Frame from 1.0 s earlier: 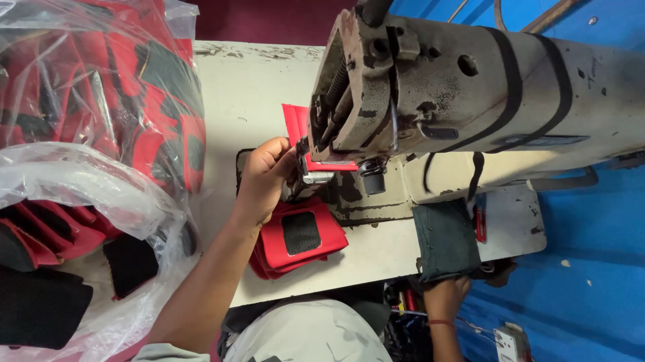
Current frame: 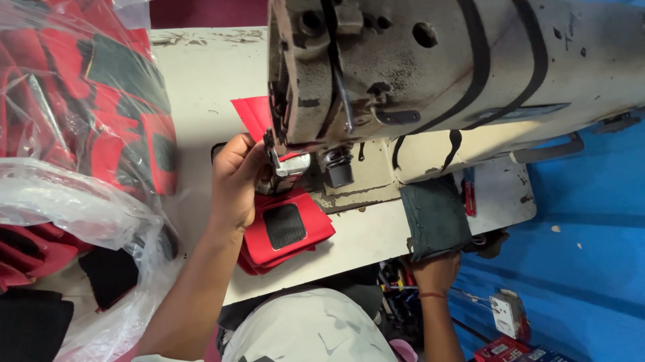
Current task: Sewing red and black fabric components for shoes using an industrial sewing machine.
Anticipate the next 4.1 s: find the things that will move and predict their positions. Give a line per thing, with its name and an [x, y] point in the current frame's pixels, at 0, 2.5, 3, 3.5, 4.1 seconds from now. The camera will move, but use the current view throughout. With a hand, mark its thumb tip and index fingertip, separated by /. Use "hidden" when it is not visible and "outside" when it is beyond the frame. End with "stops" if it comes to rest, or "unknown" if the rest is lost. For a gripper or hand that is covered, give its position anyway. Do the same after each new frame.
red shoe tongue with black patch: [262, 123] [248, 139] [239, 180] [238, 189] [234, 191]
left hand: [259, 142]/[266, 155] [231, 166]/[254, 166] [259, 200]/[247, 174] [259, 202]/[246, 188] [259, 205]/[253, 192]

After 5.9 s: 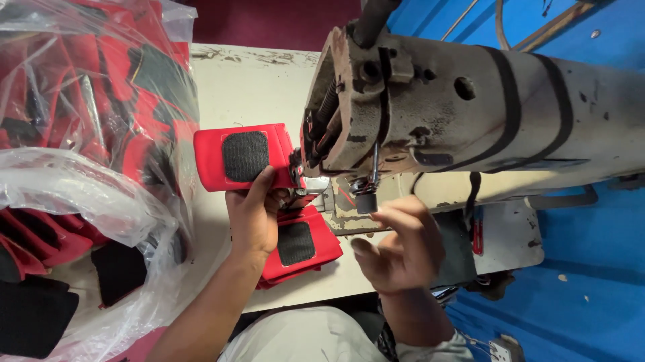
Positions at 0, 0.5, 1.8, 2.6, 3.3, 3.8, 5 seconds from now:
red shoe tongue with black patch: [245, 157] [245, 160] [250, 158] [294, 244] [334, 222] [336, 218] [324, 189]
left hand: [269, 171]/[270, 170] [268, 174]/[269, 171] [229, 173]/[228, 169] [254, 305]/[256, 277] [299, 217]/[293, 189] [295, 217]/[293, 194] [288, 197]/[287, 183]
right hand: [347, 229]/[379, 211] [362, 294]/[418, 227] [397, 338]/[400, 268] [312, 259]/[305, 228] [357, 239]/[375, 204] [361, 234]/[380, 195] [363, 193]/[361, 185]

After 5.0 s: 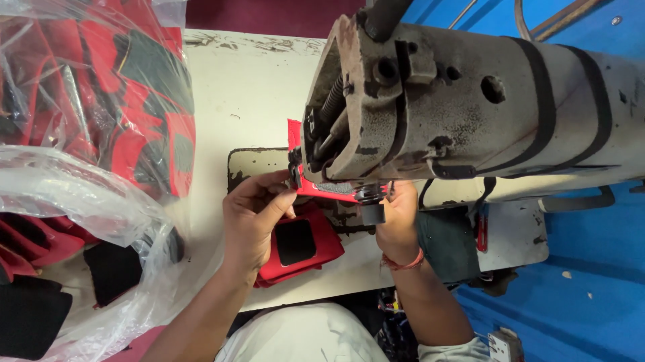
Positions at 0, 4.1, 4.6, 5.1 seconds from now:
red shoe tongue with black patch: [328, 183] [256, 195] [260, 196] [261, 192]
left hand: [291, 192]/[289, 177] [267, 212]/[260, 191] [263, 212]/[272, 212] [272, 209]/[275, 203]

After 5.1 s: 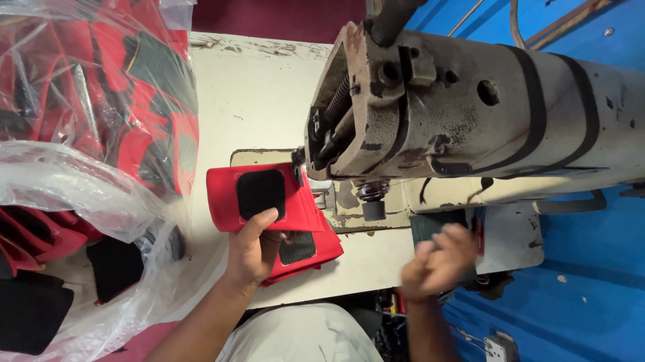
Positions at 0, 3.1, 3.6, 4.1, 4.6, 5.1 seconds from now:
red shoe tongue with black patch: [261, 196] [238, 83] [244, 96] [259, 146] [256, 141] [256, 141]
left hand: [271, 213]/[275, 207] [238, 107]/[227, 92] [246, 118]/[236, 104] [258, 148]/[228, 121] [256, 246]/[249, 234] unknown

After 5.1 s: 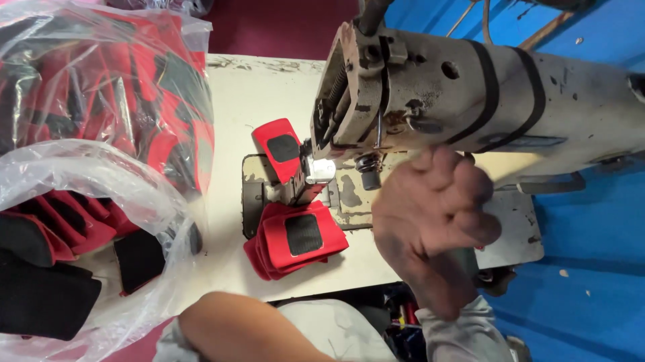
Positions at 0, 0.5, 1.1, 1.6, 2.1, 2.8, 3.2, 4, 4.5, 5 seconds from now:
red shoe tongue with black patch: [302, 233] [302, 233] [269, 247] [268, 166] [263, 164] [265, 162] [263, 160] [275, 158] stops
red-handled thread snips: [471, 232] [471, 232] [471, 232] [471, 232] [471, 232] [475, 226] [475, 231] [397, 196] hidden hidden
right hand: [452, 316]/[472, 225] [324, 240]/[333, 213] [306, 228]/[312, 223] [317, 216]/[316, 197] [315, 219]/[315, 190] [453, 233]/[470, 229] [466, 234]/[480, 233] [397, 193]/[400, 176] [366, 185]/[369, 177] [359, 178]/[366, 170]

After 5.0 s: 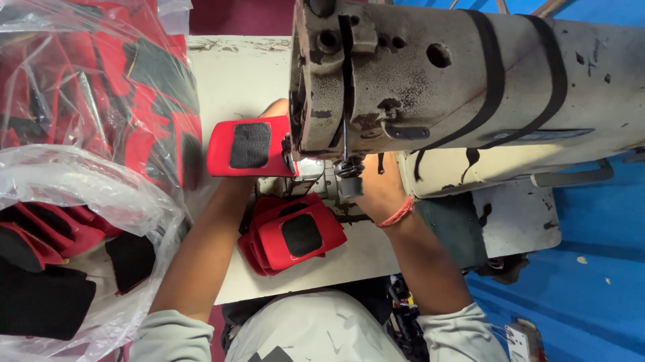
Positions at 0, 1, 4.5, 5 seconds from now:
red shoe tongue with black patch: hidden [236, 137] [251, 144] [251, 144]
red shoe tongue with black patch: [250, 145] [250, 145] [251, 209] [215, 227]
left hand: [299, 127]/[307, 109] [285, 142]/[282, 128] [285, 199]/[289, 213] [273, 233]/[277, 218]
right hand: [354, 165]/[360, 156] [336, 168]/[358, 162] unknown

